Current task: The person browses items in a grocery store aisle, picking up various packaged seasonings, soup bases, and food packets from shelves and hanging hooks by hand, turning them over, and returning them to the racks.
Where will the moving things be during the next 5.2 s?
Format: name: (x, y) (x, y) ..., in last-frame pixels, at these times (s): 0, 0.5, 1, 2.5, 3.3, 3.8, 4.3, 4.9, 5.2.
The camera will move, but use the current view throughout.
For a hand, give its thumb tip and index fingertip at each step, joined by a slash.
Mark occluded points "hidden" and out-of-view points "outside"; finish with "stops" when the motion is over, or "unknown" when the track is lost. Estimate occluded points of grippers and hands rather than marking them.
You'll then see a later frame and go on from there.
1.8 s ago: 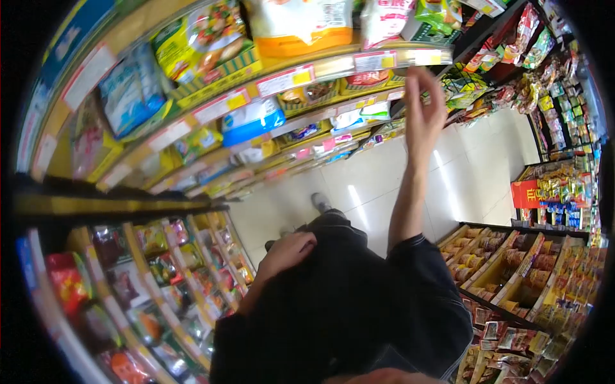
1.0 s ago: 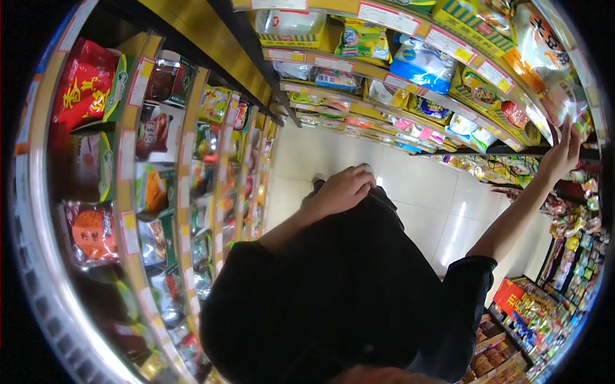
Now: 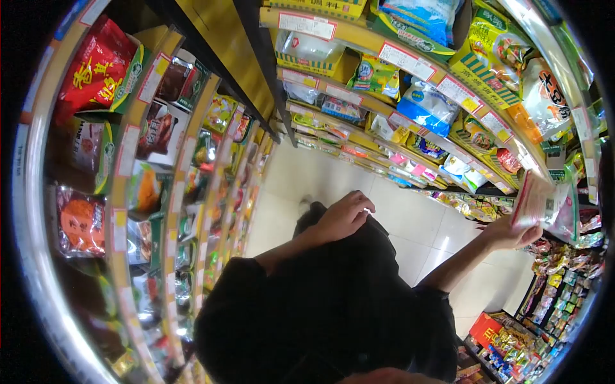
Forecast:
pink and white MSG bag: (545, 204) (380, 171) (365, 194) (378, 203) (341, 215) (328, 208) (313, 209) (306, 214) (301, 192)
yellow seasoning packet: (376, 78) (376, 78) (376, 78) (376, 78) (376, 78) (376, 78) (376, 81) (392, 80) (397, 94)
left hand: (367, 215)/(370, 211) (384, 184)/(387, 175) (370, 204)/(371, 192) (376, 195)/(377, 184) (339, 207)/(339, 201) (324, 202)/(325, 196) (311, 205)/(313, 200) (302, 210)/(303, 202) (298, 187)/(301, 179)
right hand: (534, 219)/(534, 216) (381, 208)/(387, 201) (373, 204)/(370, 199) (389, 209)/(383, 208) (413, 129)/(426, 108) (366, 95)/(381, 68) (357, 79)/(389, 54) (381, 78)/(407, 67) (398, 105)/(406, 91)

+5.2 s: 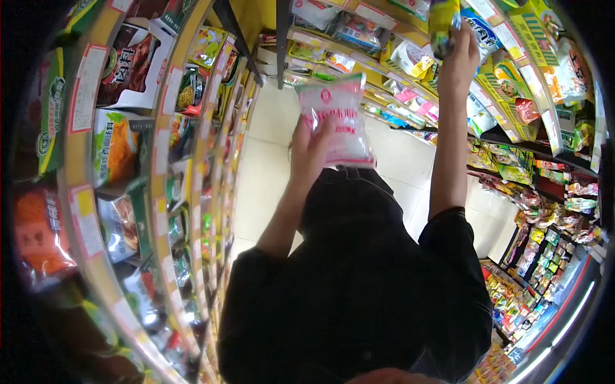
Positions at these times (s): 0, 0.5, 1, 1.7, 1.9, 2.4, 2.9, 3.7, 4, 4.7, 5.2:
pink and white MSG bag: (335, 122) (413, 3) (406, 10) (401, 9) (426, 13) stops
yellow seasoning packet: (444, 24) (493, 172) (563, 162) (565, 107) (568, 117) (573, 112) stops
orange and white potato starch bag: (569, 73) (569, 73) (569, 73) (569, 73) (569, 73) (569, 73) (569, 73) (558, 77) (569, 88) (551, 141) (488, 122)
left hand: (336, 115)/(333, 107) outside (446, 9)/outside (431, 26)/outside (461, 58)/(476, 42) (471, 141)/(483, 137) (465, 148)/(476, 145) (468, 157)/(479, 153) (470, 155)/(483, 152) (527, 148)/(552, 138) (479, 159)/(474, 133)
right hand: (455, 34)/(456, 23) (493, 195)/(500, 175) (562, 181)/(570, 179) (565, 113)/(581, 119) (570, 120)/(587, 127) unknown

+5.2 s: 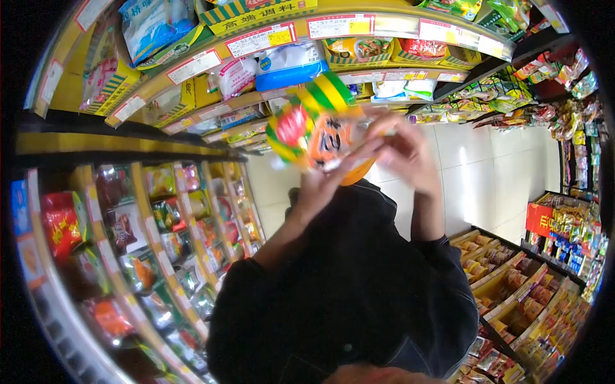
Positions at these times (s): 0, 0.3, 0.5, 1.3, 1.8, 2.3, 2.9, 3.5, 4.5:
orange and white potato starch bag: (324, 132) (318, 137) (307, 141) (357, 51) (359, 44) (361, 45) (347, 43) stops
green and yellow seasoning pouch: (357, 48) (361, 50) (360, 52) (449, 150) (465, 31) outside outside outside outside
white bag with red label: (163, 104) (163, 104) (163, 104) (163, 104) (163, 104) (163, 104) (163, 104) (163, 104) (175, 91)
left hand: (356, 168)/(345, 141) (313, 166)/(308, 142) (310, 174)/(301, 147) (344, 38)/(340, 30) (351, 32)/(343, 17) (353, 72)/(365, 51) (261, 123)/(262, 110) (158, 117)/(155, 107) (153, 83)/(145, 78)
right hand: (376, 134)/(377, 124) (371, 54)/(385, 47) (379, 62)/(385, 60) (452, 143)/(454, 131) (463, 42)/(465, 34) outside outside (382, 49)/(385, 33) (253, 129)/(252, 115)

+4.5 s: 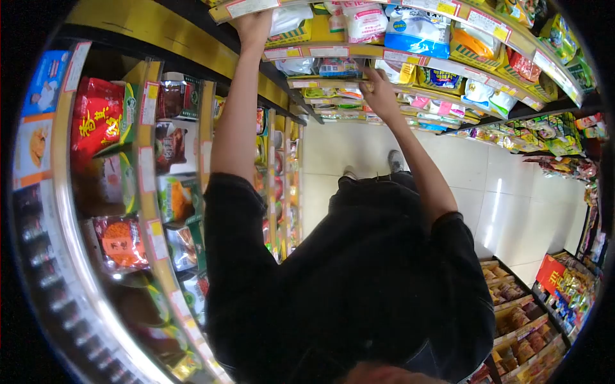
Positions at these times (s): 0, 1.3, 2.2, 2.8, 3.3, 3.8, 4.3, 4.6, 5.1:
white bag with red label: (287, 19) (287, 29) (347, 74) (353, 65) (340, 62) stops
blue-edged clear spice packet: (340, 67) (362, 108) (433, 158) (415, 146) (279, 27) (279, 22) (273, 24) (273, 24) hidden
left hand: (267, 2)/outside (266, 17)/(270, 13) (338, 69)/(348, 59) (351, 42)/(345, 32) (338, 108)/(336, 87) (313, 207)/(315, 202) (239, 354)/(221, 365) (330, 383)/outside (354, 241)/(356, 242)
right hand: (360, 83)/(363, 69) (365, 118)/(360, 113) (436, 171)/(434, 163) (420, 167)/(417, 155) (285, 17)/(289, 7) (281, 15)/(287, 12) (380, 153)/(376, 151) (406, 166)/(402, 165) (399, 181)/(396, 180)

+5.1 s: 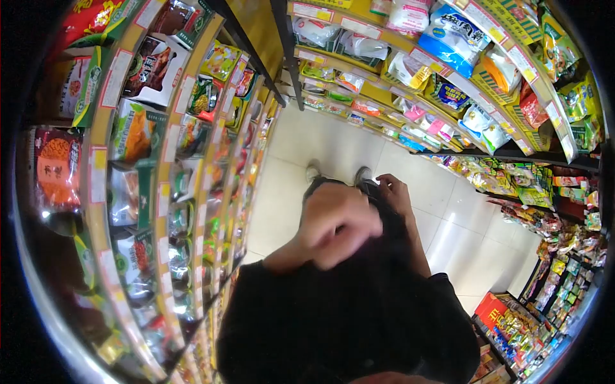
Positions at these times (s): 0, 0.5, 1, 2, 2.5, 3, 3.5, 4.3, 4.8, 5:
left hand: (366, 222)/(368, 225) (300, 177)/(302, 178) (293, 187)/(296, 189) (294, 178)/(297, 179) (296, 169)/(298, 170) (298, 169)/(300, 168) (300, 174)/(301, 175) (485, 263)/(479, 260) (540, 359)/(548, 352) (551, 336)/(557, 331)
right hand: (382, 181)/(378, 180) (374, 79)/(370, 68) outside outside outside outside outside (432, 252)/(429, 249) (457, 256)/(455, 253) (466, 248)/(464, 244)

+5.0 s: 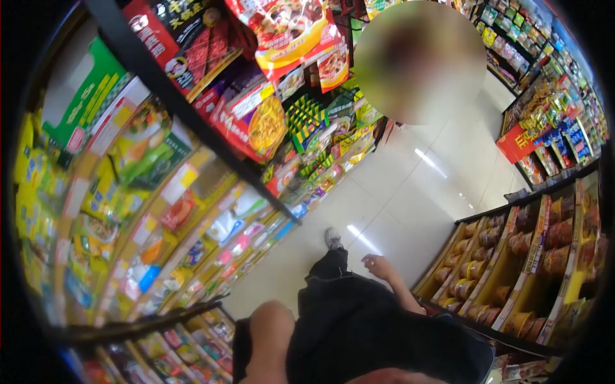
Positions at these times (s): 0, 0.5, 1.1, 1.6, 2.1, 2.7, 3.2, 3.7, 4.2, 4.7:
orange soup mix pouch: hidden hidden (443, 43) (443, 43) (443, 43) (443, 43) (427, 10) (447, 34) (429, 56) (423, 56)
left hand: outside (388, 199)/(386, 190) (551, 121)/(551, 119) (462, 129)/(463, 130) (476, 113)/(473, 114) (494, 107)/(492, 107) (494, 100)/(492, 100) (490, 85)/(488, 85) (474, 40)/(468, 29) (464, 34)/(459, 25)
right hand: (366, 261)/(363, 260) (394, 201)/(391, 202) (438, 183)/(434, 185) (465, 142)/(460, 142) (484, 69)/(481, 67) (467, 4)/outside outside (480, 17)/(479, 18) (465, 37)/(462, 37) (457, 33)/(454, 35)

